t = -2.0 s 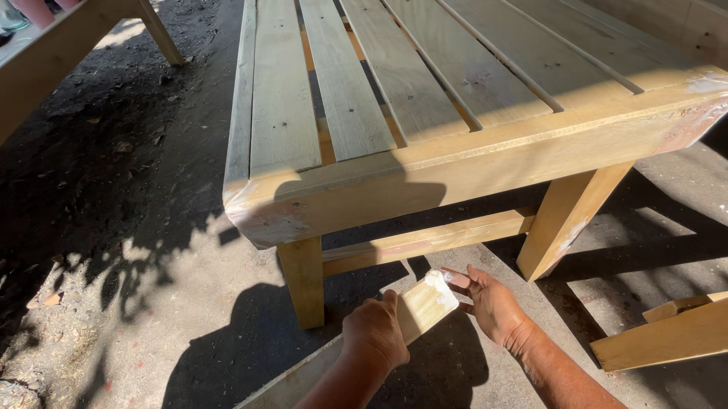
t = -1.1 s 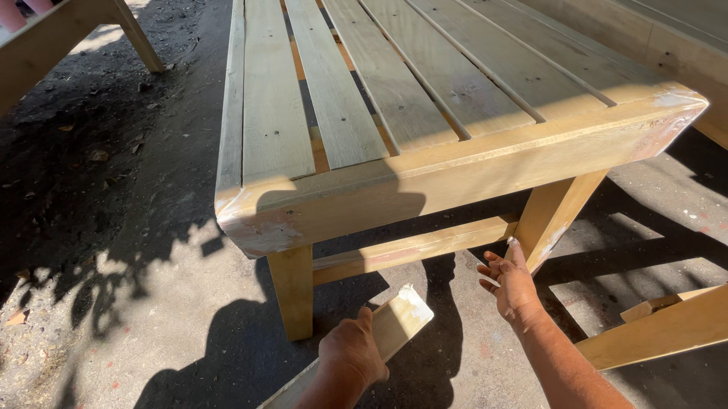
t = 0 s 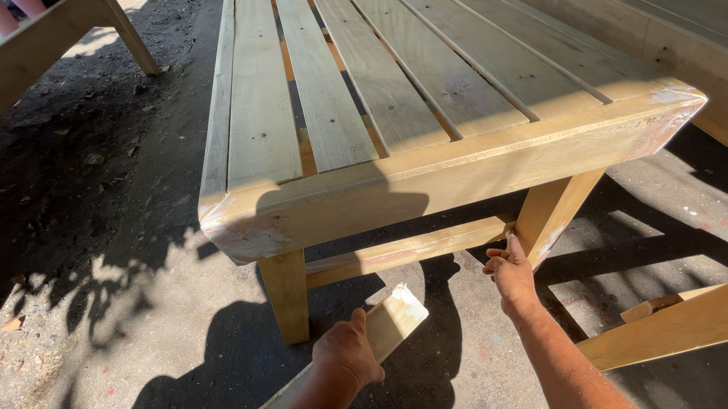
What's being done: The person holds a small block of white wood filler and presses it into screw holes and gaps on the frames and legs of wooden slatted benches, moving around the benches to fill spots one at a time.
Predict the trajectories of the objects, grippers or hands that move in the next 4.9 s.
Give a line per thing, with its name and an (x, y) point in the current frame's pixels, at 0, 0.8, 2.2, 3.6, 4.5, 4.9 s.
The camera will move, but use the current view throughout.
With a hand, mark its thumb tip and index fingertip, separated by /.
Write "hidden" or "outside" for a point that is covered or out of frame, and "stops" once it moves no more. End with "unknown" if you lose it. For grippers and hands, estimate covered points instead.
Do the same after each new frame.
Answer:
wooden slat with white filler on its tip: (379, 329) (380, 326) (374, 321) (367, 333) (351, 338) (334, 345)
left hand: (382, 379)/(359, 319) (384, 374)/(359, 320) (378, 368)/(354, 316) (370, 384)/(345, 326) (352, 390)/(330, 332) (336, 395)/(312, 338)
right hand: (487, 254)/(507, 218) (471, 263)/(498, 223) (483, 260)/(506, 223) (455, 271)/(467, 235) (415, 319)/(369, 297) (393, 307)/(373, 270)

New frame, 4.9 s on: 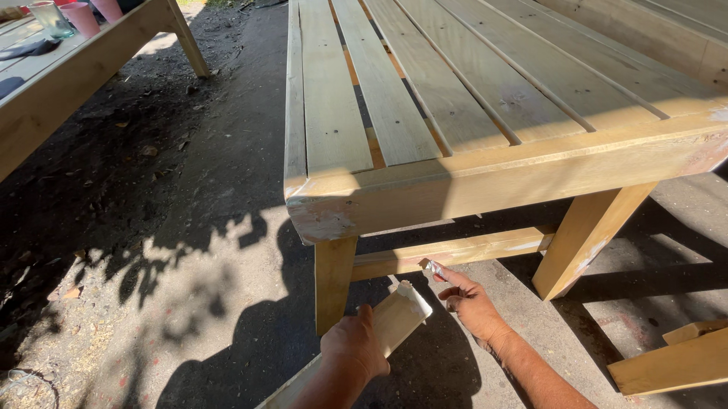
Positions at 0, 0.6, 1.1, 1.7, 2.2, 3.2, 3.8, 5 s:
wooden slat with white filler on its tip: (384, 326) (351, 328) (337, 329) stops
left hand: (386, 371)/(363, 318) (351, 374)/(330, 316) (334, 373)/(315, 321) (334, 373)/(316, 323) (334, 370)/(315, 321) (333, 369)/(313, 321) (335, 368)/(316, 322) (334, 375)/(313, 324)
right hand: (442, 296)/(425, 260) (409, 293)/(386, 249) (409, 297)/(376, 256) (392, 294)/(367, 260) (374, 280)/(353, 247) (384, 290)/(380, 242) (352, 298)/(347, 258) (359, 279)/(344, 262)

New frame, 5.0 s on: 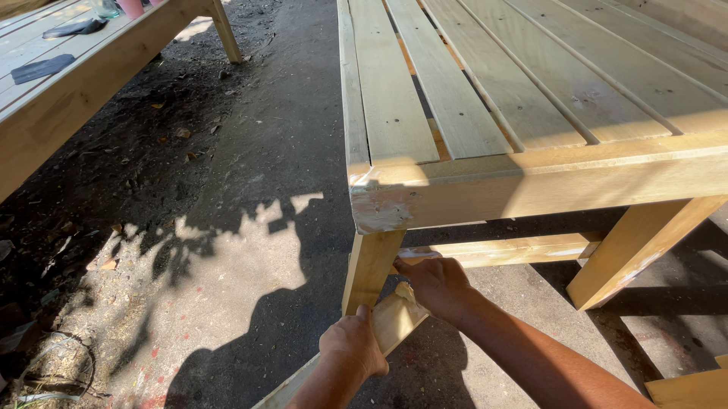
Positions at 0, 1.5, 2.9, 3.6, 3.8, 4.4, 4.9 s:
wooden slat with white filler on its tip: (384, 325) (387, 330) (375, 332) (372, 338) stops
left hand: (383, 373)/(360, 319) (384, 378)/(362, 322) (372, 378)/(351, 321) (364, 389)/(346, 328) (371, 390)/(352, 329) stops
right hand: (410, 276)/(393, 257) (439, 325)/(412, 289) (435, 303)/(473, 261) (445, 294)/(478, 256) (443, 298)/(465, 254) (473, 313)/(454, 264) (466, 309)/(472, 250)

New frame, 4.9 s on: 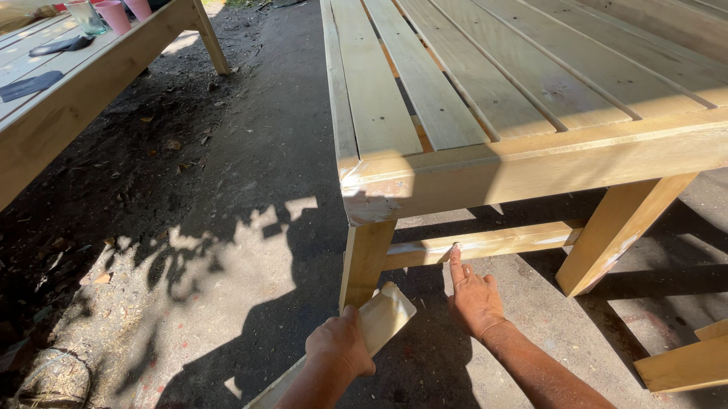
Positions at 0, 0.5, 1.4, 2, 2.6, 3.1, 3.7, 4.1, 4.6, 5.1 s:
wooden slat with white filler on its tip: (371, 325) (370, 327) (373, 326) (377, 319) (394, 316) (416, 313) (424, 308) stops
left hand: (370, 372)/(348, 322) (368, 374)/(347, 322) (370, 374)/(348, 322) (377, 366)/(353, 315) (394, 362)/(369, 308) (419, 357)/(391, 298) (428, 354)/(400, 301) stops
right hand: (454, 291)/(456, 236) (448, 292)/(425, 242) (443, 290)/(427, 243) (459, 298)/(442, 248) (496, 291)/(504, 239) (527, 287)/(512, 225) (531, 268)/(521, 223) (521, 263)/(512, 220) (524, 264)/(507, 220) (511, 274)/(500, 228)

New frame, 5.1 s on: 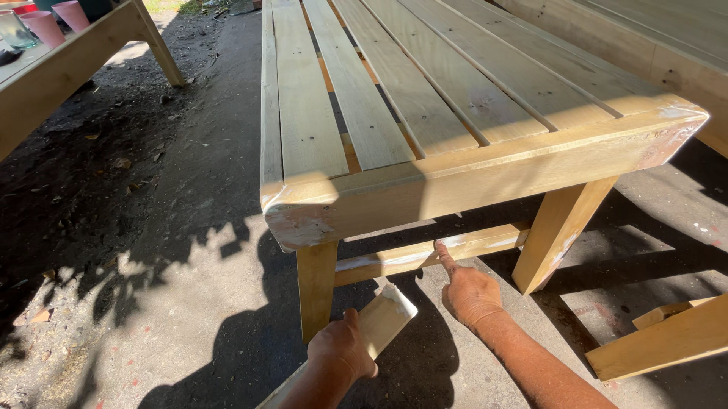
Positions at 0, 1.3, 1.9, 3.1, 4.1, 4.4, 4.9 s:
wooden slat with white filler on its tip: (371, 327) (381, 323) (382, 321) (385, 316) (389, 326) (389, 329) (407, 326)
left hand: (375, 374)/(348, 321) (385, 369)/(361, 319) (386, 367)/(360, 318) (389, 359)/(366, 312) (390, 373)/(368, 322) (391, 375)/(369, 323) (408, 371)/(386, 312)
right hand: (453, 288)/(441, 241) (487, 271)/(469, 224) (469, 268)/(459, 223) (508, 274)/(528, 222) (463, 289)/(458, 232) (487, 286)/(474, 228) (497, 290)/(482, 231)

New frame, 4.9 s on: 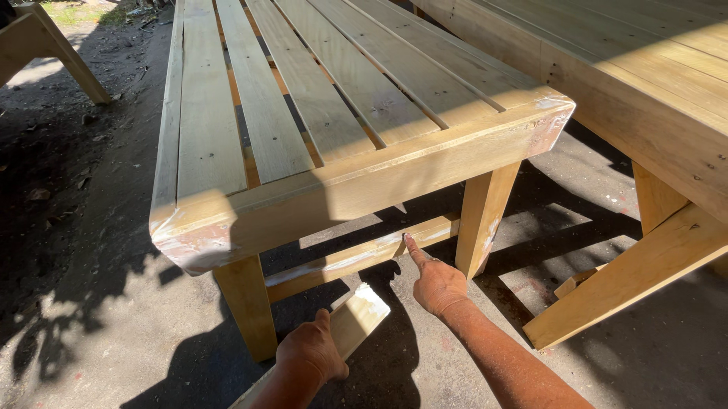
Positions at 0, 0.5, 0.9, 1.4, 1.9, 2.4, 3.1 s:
wooden slat with white filler on its tip: (342, 328) (355, 326) (372, 330) (398, 318) (451, 307) (499, 299) (503, 295)
left hand: (344, 374)/(322, 317) (357, 375)/(333, 310) (372, 380)/(351, 309) (389, 364)/(377, 310) (436, 345)/(431, 297) (484, 341)/(477, 277) (486, 334)/(480, 280)
right hand: (424, 279)/(404, 224) (422, 306)/(381, 278) (416, 312)/(388, 284) (448, 316)/(418, 267) (535, 306)/(515, 240) (595, 310)/(537, 255) (684, 293)/(688, 242)

